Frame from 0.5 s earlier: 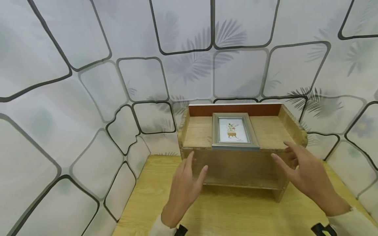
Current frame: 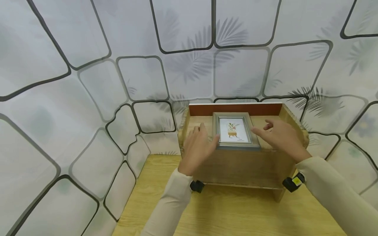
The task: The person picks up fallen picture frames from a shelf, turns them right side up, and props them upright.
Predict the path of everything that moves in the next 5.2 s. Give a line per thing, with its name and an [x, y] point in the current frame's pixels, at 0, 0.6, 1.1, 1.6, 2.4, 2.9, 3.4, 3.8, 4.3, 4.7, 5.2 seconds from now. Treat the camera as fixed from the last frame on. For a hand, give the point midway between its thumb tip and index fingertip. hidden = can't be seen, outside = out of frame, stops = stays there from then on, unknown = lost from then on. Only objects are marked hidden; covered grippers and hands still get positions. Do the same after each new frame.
gray picture frame with plant print: [234, 130] [234, 130] [234, 128] [238, 117] [244, 105] [247, 107] stops
left hand: [211, 131] [217, 138] [217, 137] [221, 128] [225, 113] [227, 115] [225, 112] [226, 112] [226, 115] [230, 119] [236, 121]
right hand: [257, 125] [247, 136] [249, 136] [253, 120] [262, 111] [264, 113] [267, 107] [244, 81] [233, 87] [233, 89] [236, 90]

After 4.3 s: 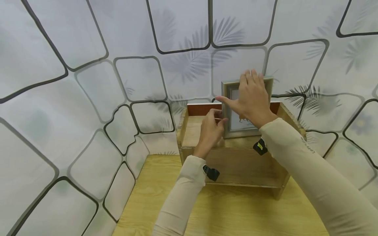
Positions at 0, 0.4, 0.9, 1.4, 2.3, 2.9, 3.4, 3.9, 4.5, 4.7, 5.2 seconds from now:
gray picture frame with plant print: [246, 108] [245, 109] [243, 109] [243, 108] [245, 109] [239, 108] [235, 109] stops
left hand: [224, 115] [228, 118] [233, 120] [238, 122] [238, 124] [227, 124] [219, 124] [217, 124] [221, 118] [232, 119] [236, 122]
right hand: [231, 86] [230, 89] [234, 90] [237, 90] [239, 91] [231, 91] [223, 93] [219, 93] [228, 72] [228, 70] [223, 78]

